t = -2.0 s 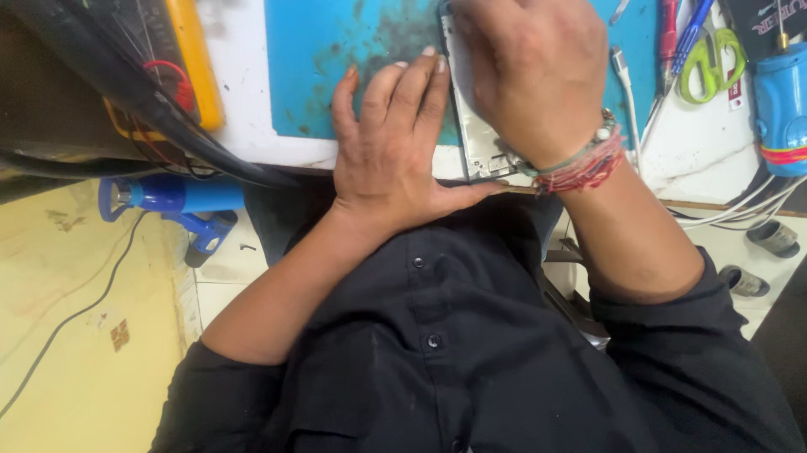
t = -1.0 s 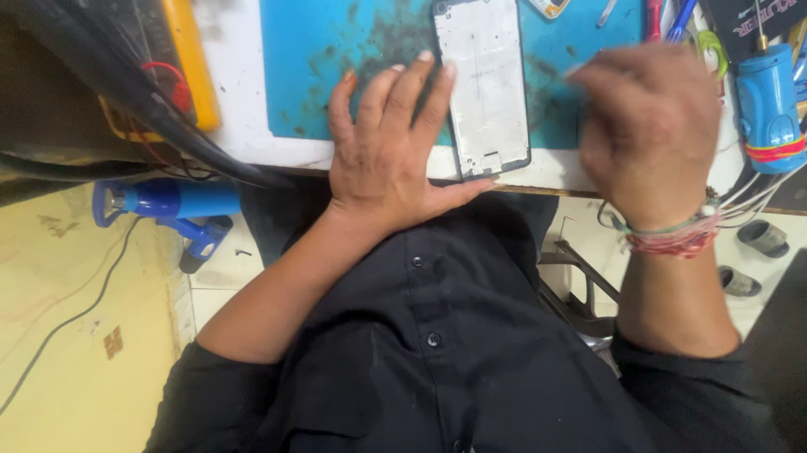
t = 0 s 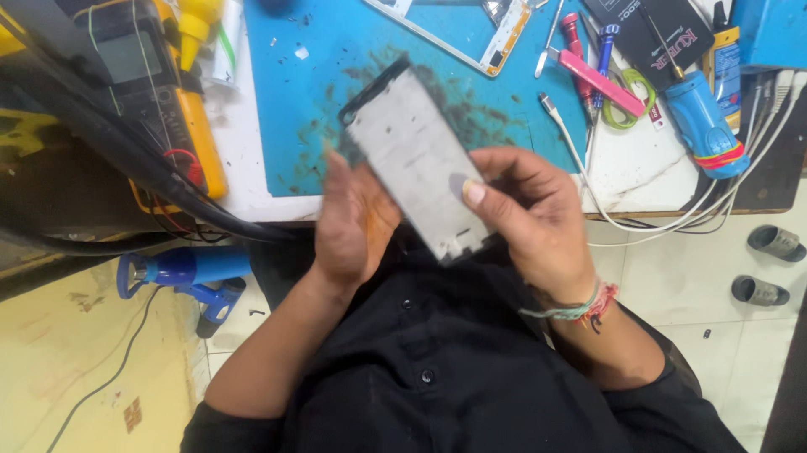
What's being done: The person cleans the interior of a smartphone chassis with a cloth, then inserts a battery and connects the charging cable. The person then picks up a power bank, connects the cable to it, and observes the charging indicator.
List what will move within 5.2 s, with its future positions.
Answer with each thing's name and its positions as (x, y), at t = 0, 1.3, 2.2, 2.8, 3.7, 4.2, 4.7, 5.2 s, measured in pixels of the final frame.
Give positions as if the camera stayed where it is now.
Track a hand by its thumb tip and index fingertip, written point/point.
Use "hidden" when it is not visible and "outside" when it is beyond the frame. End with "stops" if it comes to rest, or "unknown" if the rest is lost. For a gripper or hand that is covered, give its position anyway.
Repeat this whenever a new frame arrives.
smartphone chassis with black rim: (416, 161) (352, 146) (342, 128) (343, 135) (346, 135) (323, 124) (358, 134) (362, 169)
small grey cleaning cloth: hidden hidden (409, 170) (441, 110) (365, 117) (299, 67) (436, 167) (352, 101)
left hand: (327, 158)/(419, 139) (238, 110)/(364, 74) (238, 122)/(319, 72) (234, 118)/(320, 68) (256, 118)/(323, 57) (263, 113)/(303, 60) (261, 112)/(341, 61) (292, 151)/(313, 94)

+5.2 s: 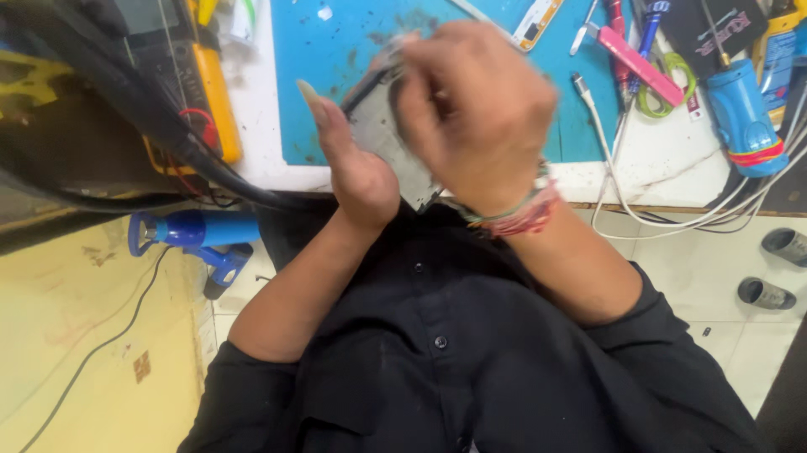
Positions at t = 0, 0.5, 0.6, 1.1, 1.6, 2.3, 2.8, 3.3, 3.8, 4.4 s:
smartphone chassis with black rim: (388, 136) (420, 153) (416, 164) (432, 175) (433, 183) (441, 183) (439, 131) (429, 110) (417, 95) (376, 126)
small grey cleaning cloth: (393, 55) (497, 86) (422, 104) (455, 98) (436, 120) (490, 107) (399, 143) (390, 139) (378, 143) (468, 176)
left hand: (320, 110)/(342, 53) (323, 94)/(427, 69) (345, 103)/(407, 66) (397, 149)/(389, 104) (363, 112)/(415, 76) (371, 111)/(476, 104) (362, 110)/(466, 90) (347, 107)/(451, 78) (313, 82)/(444, 52) (256, 80)/(388, 39)
right hand: (412, 66)/(414, 56) (491, 103)/(503, 96) (453, 119)/(461, 100) (467, 103)/(468, 86) (462, 129)/(458, 106) (495, 113)/(508, 96) (421, 154)/(425, 149) (412, 156)/(413, 145) (403, 158)/(401, 145) (476, 186)/(484, 182)

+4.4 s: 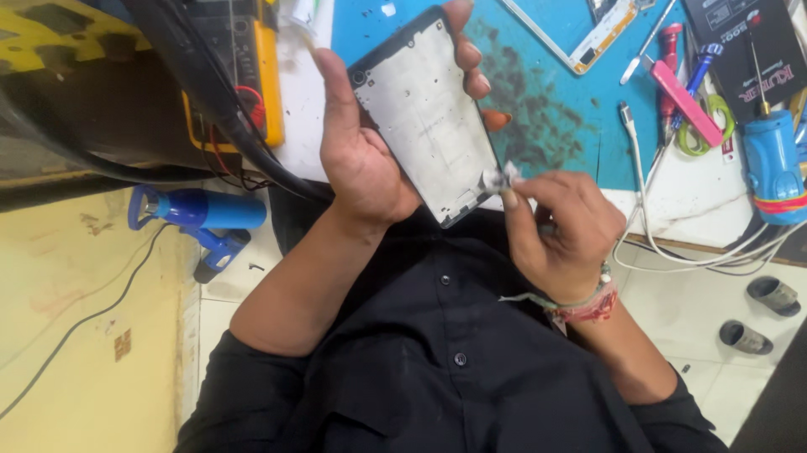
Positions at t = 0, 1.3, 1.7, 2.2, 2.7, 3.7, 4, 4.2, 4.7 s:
smartphone chassis with black rim: (424, 120) (406, 129) (454, 166) (459, 170) (482, 181) (424, 133) (443, 147) (440, 157) (444, 167)
small grey cleaning cloth: (502, 180) (465, 205) (478, 114) (482, 116) (557, 83) (435, 244) (461, 159) (453, 129) (464, 96)
left hand: (311, 57)/(449, 33) (296, 69)/(425, 43) (371, 90)/(500, 78) (381, 97)/(496, 97) (432, 133)/(520, 118) (324, 53)/(455, 42) (345, 70)/(479, 56) (352, 85)/(480, 72) (380, 112)/(474, 87)
right hand: (507, 191)/(517, 188) (482, 199)/(484, 193) (489, 150)/(500, 140) (490, 144)/(500, 131) (557, 91)/(565, 102) (454, 246)/(446, 237) (474, 170)/(490, 163) (463, 137)/(481, 131) (461, 112)/(468, 112)

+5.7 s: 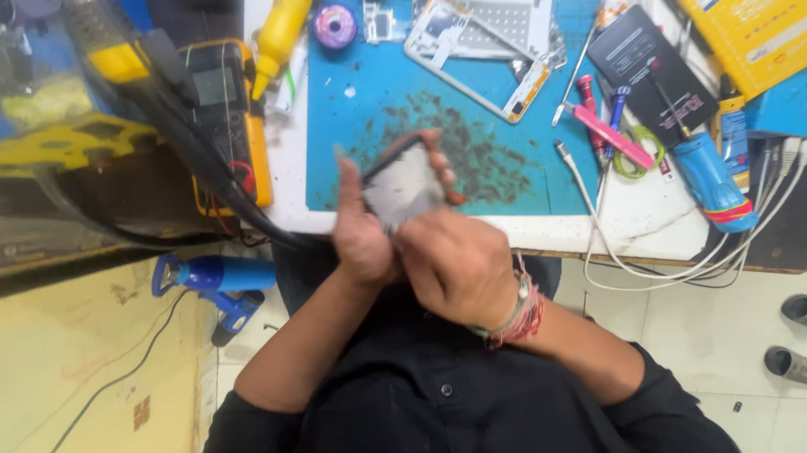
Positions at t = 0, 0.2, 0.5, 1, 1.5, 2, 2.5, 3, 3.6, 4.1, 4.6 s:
smartphone chassis with black rim: (406, 195) (390, 190) (417, 191) (391, 186) (382, 177) (429, 224) (424, 222) (362, 190) (450, 263) (442, 262) (440, 267)
small grey cleaning cloth: (391, 232) (403, 257) (410, 256) (420, 255) (429, 233) (440, 158) (445, 175) (589, 207) (708, 132) stops
pink-handled blade tool: (614, 136) (614, 136) (614, 136) (614, 136) (614, 136) (614, 136) (614, 136) (614, 136) (594, 121) hidden hidden
left hand: (334, 153)/(428, 138) (312, 144)/(406, 119) (350, 153)/(439, 131) (292, 151)/(389, 111) (279, 149)/(376, 107) (355, 165)/(446, 145) (354, 173)/(438, 146) (262, 153)/(366, 122) (408, 179)/(496, 198) (409, 188)/(462, 188) (409, 190)/(451, 191)
right hand: (409, 240)/(405, 231) (410, 259)/(411, 250) (424, 239)/(420, 230) (429, 259)/(432, 253) (443, 236)/(443, 233) (452, 169)/(456, 161) (453, 191)/(455, 185) (617, 214)/(612, 210) (598, 133)/(599, 114) (455, 218)/(446, 197) (435, 213)/(431, 191)

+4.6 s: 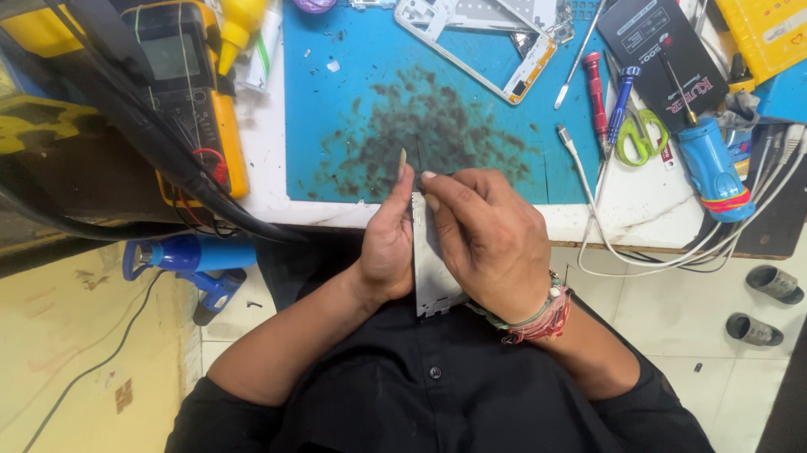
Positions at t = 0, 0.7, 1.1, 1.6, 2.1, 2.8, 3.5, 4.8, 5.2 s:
smartphone chassis with black rim: (435, 254) (444, 241) (441, 241) (435, 246) (436, 253) (440, 239) (415, 186) (378, 153) (377, 154)
left hand: (401, 171)/(447, 172) (400, 162)/(486, 179) (396, 159)/(484, 173) (400, 163)/(466, 171) (403, 168)/(451, 171) (394, 161)/(479, 171) (343, 124)/(449, 116) (288, 176)/(390, 91) (287, 175)/(383, 90)
right hand: (433, 200)/(429, 176) (445, 306)/(419, 279) (452, 336)/(420, 313) (446, 200)/(437, 183) (438, 197)/(431, 176) (448, 321)/(417, 295) (430, 285)/(399, 242) (437, 211)/(422, 188) (447, 190)/(443, 178)

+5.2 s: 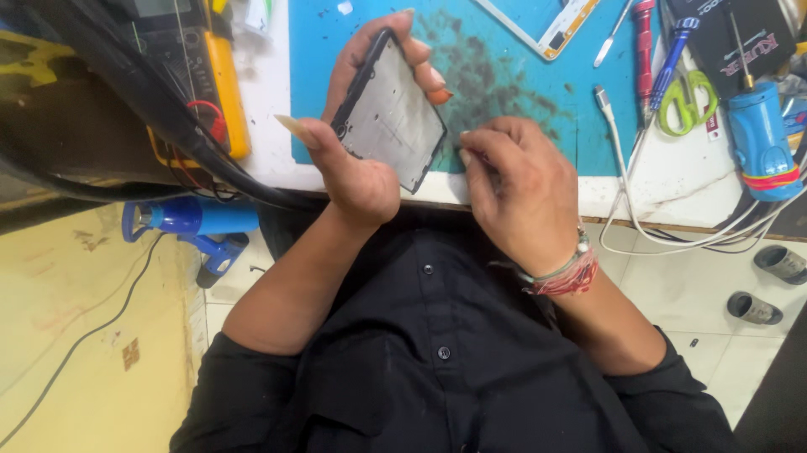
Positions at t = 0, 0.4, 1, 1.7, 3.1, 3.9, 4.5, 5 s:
smartphone chassis with black rim: (392, 113) (393, 113) (408, 124) (410, 130) (479, 144) (457, 159) (456, 166) (454, 165)
left hand: (290, 135)/(400, 37) (297, 136)/(399, 36) (321, 160)/(422, 50) (333, 172)/(430, 58) (251, 154)/(451, 104) (407, 141)/(492, 155) (414, 145)/(489, 163) (415, 147)/(487, 163)
right hand: (466, 157)/(462, 143) (459, 155)/(456, 137) (452, 194)/(438, 170) (450, 194)/(436, 172) (560, 118)/(554, 122) (533, 102)/(524, 35) (463, 84)/(459, 69) (459, 82)/(456, 68)

